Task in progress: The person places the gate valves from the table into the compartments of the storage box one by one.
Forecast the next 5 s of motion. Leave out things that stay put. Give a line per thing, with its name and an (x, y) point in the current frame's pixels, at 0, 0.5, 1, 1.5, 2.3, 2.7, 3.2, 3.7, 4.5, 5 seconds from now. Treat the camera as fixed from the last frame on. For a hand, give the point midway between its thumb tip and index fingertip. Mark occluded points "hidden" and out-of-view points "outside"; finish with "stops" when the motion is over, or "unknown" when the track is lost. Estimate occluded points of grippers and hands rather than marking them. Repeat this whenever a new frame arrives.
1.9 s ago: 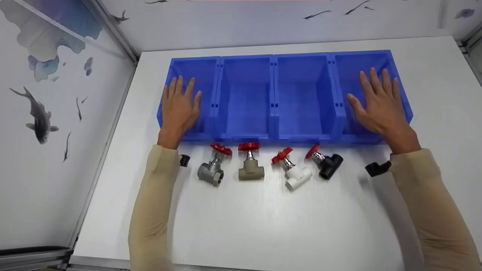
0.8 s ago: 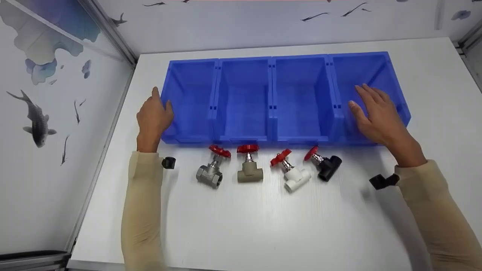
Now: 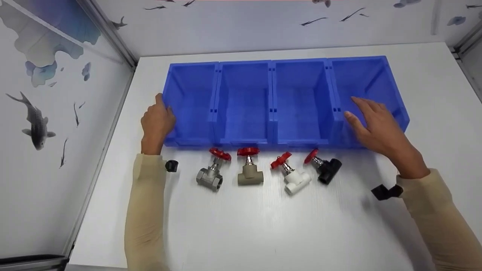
right hand: (351, 108) (348, 116) (343, 129) (335, 145) (321, 164) stops

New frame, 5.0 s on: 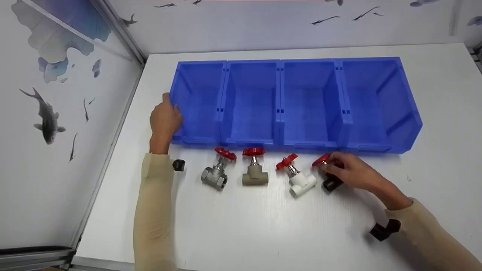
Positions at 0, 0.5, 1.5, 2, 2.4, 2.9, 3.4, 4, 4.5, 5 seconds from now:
black gate valve with red handwheel: (330, 172) (332, 170) (346, 162) (360, 151) (370, 140) (375, 127) (375, 117) (372, 113) (367, 111) (366, 110)
right hand: (326, 169) (330, 166) (343, 160) (358, 148) (368, 138) (373, 126) (374, 115) (370, 109) (364, 107) (365, 105)

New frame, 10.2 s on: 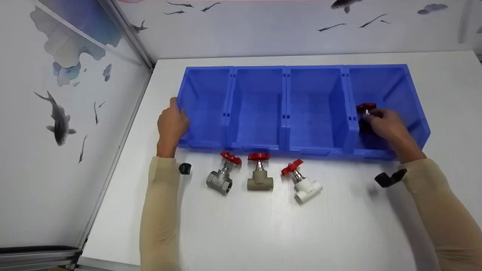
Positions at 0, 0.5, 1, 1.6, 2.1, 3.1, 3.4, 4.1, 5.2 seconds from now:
right hand: (368, 113) (370, 112) (376, 108) (372, 108) (365, 113) (339, 133) (330, 142) (317, 159) (309, 167)

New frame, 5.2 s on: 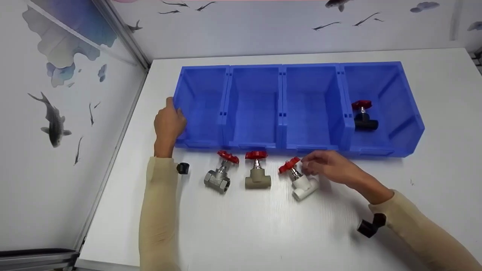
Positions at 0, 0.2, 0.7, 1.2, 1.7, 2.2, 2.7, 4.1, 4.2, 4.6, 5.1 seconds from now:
white gate valve with red handwheel: (300, 180) (300, 180) (300, 180) (300, 180) (299, 181) (299, 180) (302, 176) (305, 167) (306, 166) (308, 161) (312, 154)
right hand: (307, 165) (305, 165) (302, 169) (298, 172) (296, 179) (295, 180) (298, 176) (303, 165) (304, 163) (308, 156) (311, 152)

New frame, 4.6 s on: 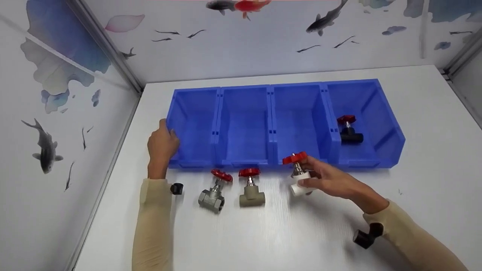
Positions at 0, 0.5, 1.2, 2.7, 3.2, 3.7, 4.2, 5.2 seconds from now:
white gate valve with red handwheel: (300, 175) (303, 168) (304, 158) (304, 145) (303, 140) (300, 137) (297, 134) (296, 130)
right hand: (299, 170) (302, 167) (303, 156) (301, 144) (302, 139) (299, 135) (296, 133) (295, 129)

